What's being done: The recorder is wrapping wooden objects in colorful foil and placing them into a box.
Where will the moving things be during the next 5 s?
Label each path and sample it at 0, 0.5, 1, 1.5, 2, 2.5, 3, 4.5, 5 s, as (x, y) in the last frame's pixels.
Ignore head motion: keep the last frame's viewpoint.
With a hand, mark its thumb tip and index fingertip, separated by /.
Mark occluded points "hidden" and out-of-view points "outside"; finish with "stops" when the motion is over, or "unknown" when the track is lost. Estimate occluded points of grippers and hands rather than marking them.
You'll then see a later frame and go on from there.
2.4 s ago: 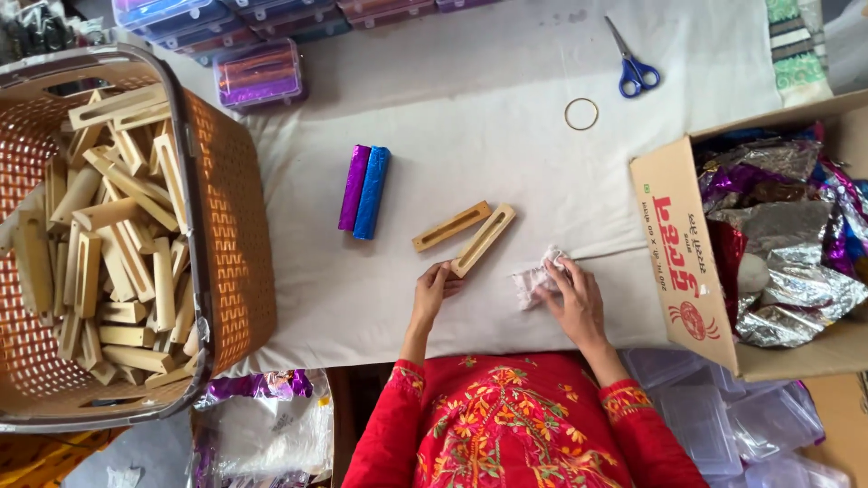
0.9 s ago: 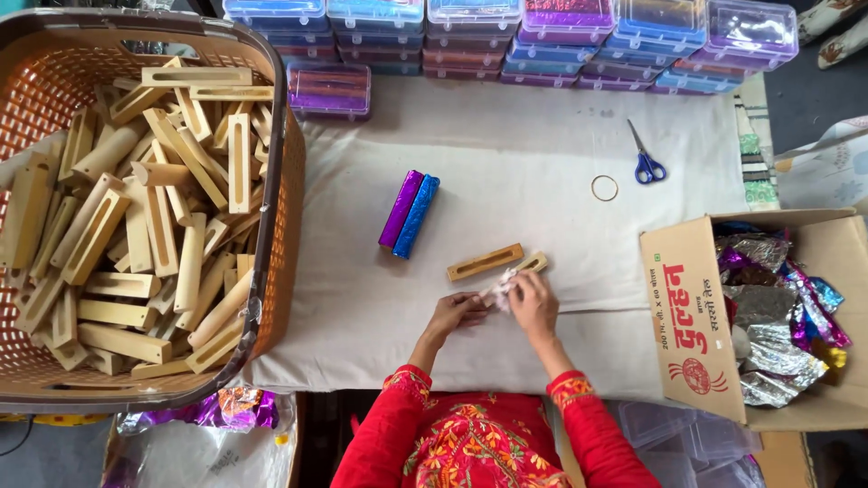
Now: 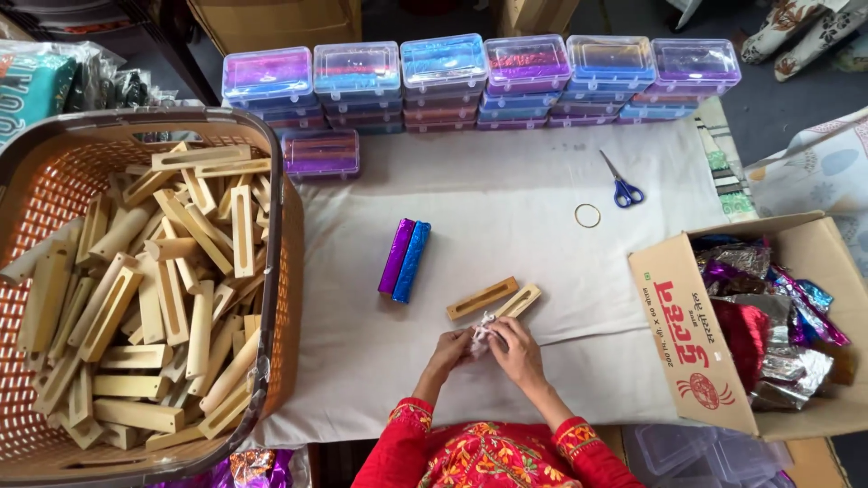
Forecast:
small white-pink cloth: (484, 333) (488, 324) (511, 300) (524, 303) (546, 324) (488, 323) (488, 338) (521, 301) (489, 327)
left hand: (474, 327)/(480, 337) (475, 329)/(481, 337) (474, 331)/(480, 333) (472, 327)/(480, 334) (492, 346)/(487, 326) (473, 325)/(478, 330) (478, 338)/(483, 338) (470, 327)/(475, 330) (468, 328)/(475, 332)
right hand: (496, 335)/(497, 325) (507, 330)/(501, 317) (525, 313)/(515, 295) (532, 318)/(523, 306) (542, 337)/(548, 330) (510, 334)/(496, 316) (501, 345)/(487, 335) (526, 311)/(515, 292) (500, 335)/(488, 318)

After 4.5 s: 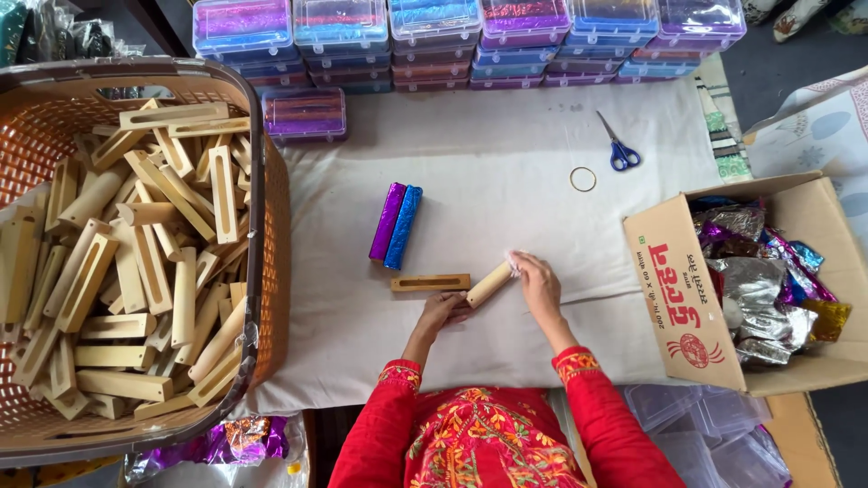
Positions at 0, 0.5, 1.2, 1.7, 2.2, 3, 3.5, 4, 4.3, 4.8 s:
small white-pink cloth: (514, 263) (482, 290) (484, 287) (472, 298) (517, 259) (547, 258) (547, 271) (484, 300) (514, 273) (525, 273)
left hand: (463, 291)/(468, 294) (460, 292)/(468, 296) (460, 292)/(467, 297) (461, 293)/(466, 296) (461, 292)/(466, 297) (473, 301)/(469, 299) (477, 309)/(476, 287) (474, 297)/(481, 298) stops
right hand: (519, 273)/(509, 254) (494, 297)/(481, 281) (493, 297)/(482, 278) (494, 306)/(482, 289) (517, 271)/(508, 257) (542, 263)/(540, 247) (551, 274)/(552, 257) (498, 308)/(489, 293) (518, 283)/(512, 273) (527, 285)/(516, 273)

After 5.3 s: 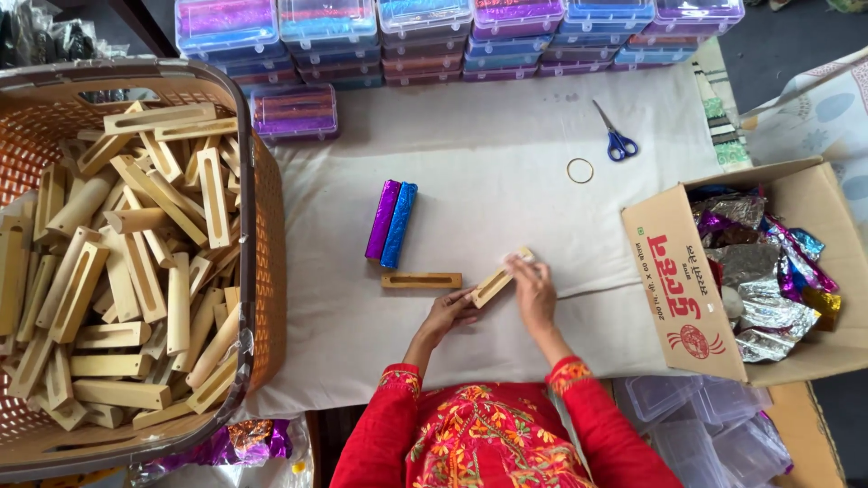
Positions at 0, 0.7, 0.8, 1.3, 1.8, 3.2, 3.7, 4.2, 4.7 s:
small white-pink cloth: (514, 264) (520, 257) (515, 261) (526, 269) (504, 290) (545, 276) (528, 273) (509, 278) (520, 264)
right hand: (515, 278)/(502, 264) (523, 273)/(511, 260) (520, 276)/(510, 261) (519, 280)/(517, 267) (498, 293)/(500, 281) (547, 287)/(549, 271) (535, 290)/(534, 270) (521, 294)/(513, 272) (522, 281)/(511, 262)

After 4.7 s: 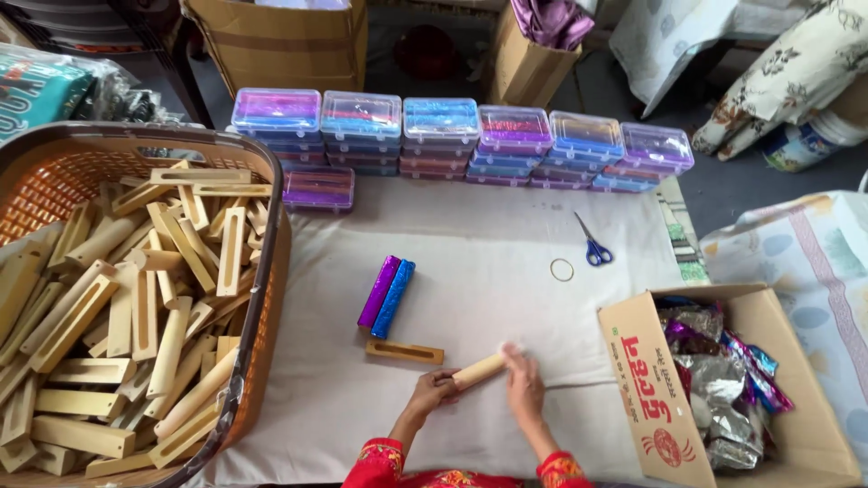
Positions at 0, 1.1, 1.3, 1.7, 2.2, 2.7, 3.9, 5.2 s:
pale slotted wooden block: (483, 369) (473, 390) (491, 384) (476, 389) (480, 388) (491, 375) (506, 359) (493, 377)
small white-pink cloth: (509, 352) (502, 370) (466, 387) (510, 371) (518, 371) (507, 367) (492, 371) (517, 374)
right hand: (509, 370)/(501, 349) (506, 378)/(497, 361) (477, 393)/(473, 374) (509, 375)/(505, 362) (515, 379)/(508, 363) (510, 381)/(501, 366) (500, 380)/(496, 368) (524, 383)/(520, 372)

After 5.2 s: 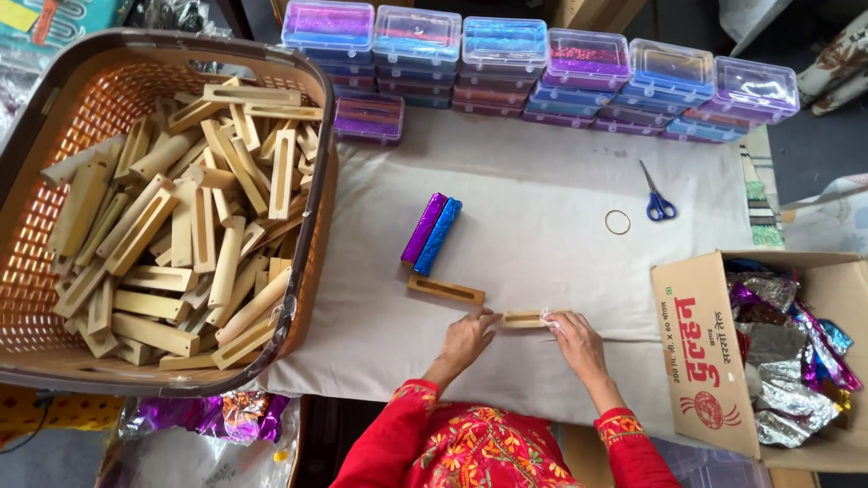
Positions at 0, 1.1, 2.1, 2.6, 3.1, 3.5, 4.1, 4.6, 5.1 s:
pale slotted wooden block: (525, 320) (588, 278) stops
darker brown slotted wooden block: (446, 290) (444, 300) (503, 298) (522, 298) (508, 300) (517, 294) (503, 298) (513, 298) (509, 295)
small white-pink cloth: (548, 319) (564, 333) (533, 276) (520, 305) (501, 314) (492, 306) (518, 284) (495, 305) (493, 299)
left hand: (489, 332)/(495, 317) (419, 307)/(413, 282) (478, 309)/(479, 300) (489, 316)/(484, 311) (478, 318)/(475, 311) (479, 308)/(479, 305) (484, 321)/(482, 307) (482, 308)/(486, 313) (476, 306)/(482, 306)
right hand: (554, 328)/(552, 317) (560, 341)/(565, 330) (535, 294)/(522, 275) (515, 313)/(512, 302) (500, 318)/(499, 309) (504, 312)/(493, 298) (528, 289)/(525, 276) (509, 318)/(494, 300) (510, 316)/(498, 292)

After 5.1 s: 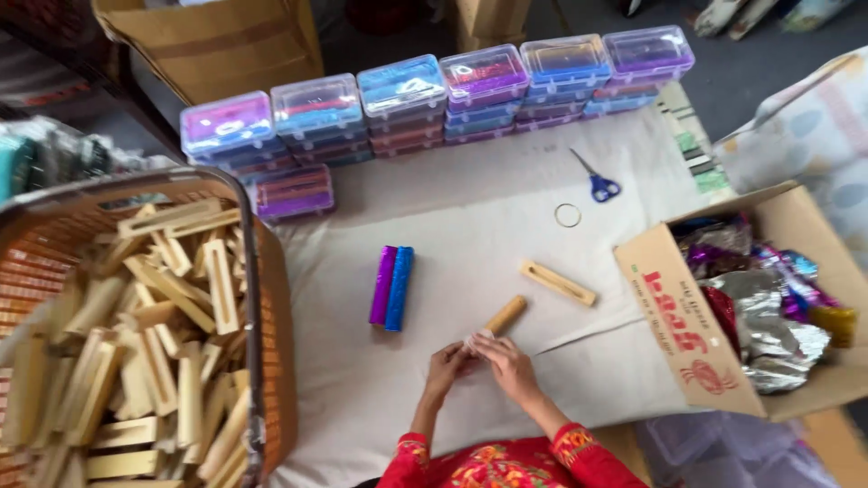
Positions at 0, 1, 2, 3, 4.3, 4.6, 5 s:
darker brown slotted wooden block: (498, 323) (498, 330) (496, 328) (502, 340) (503, 336) (497, 338) (494, 336)
small white-pink cloth: (476, 342) (507, 319) (504, 322) (513, 331) (480, 351) (518, 318) (505, 322)
left hand: (464, 349)/(471, 346) (466, 347)/(470, 343) (468, 350)/(474, 347) (481, 370)/(471, 333) (481, 367)/(469, 331) (477, 363)/(470, 340) (465, 352)/(471, 358)
right hand: (498, 354)/(479, 333) (513, 332)/(495, 316) (508, 341)/(487, 325) (518, 339)/(511, 329) (499, 363)/(479, 345) (523, 335)/(510, 318) (517, 340)/(497, 321)

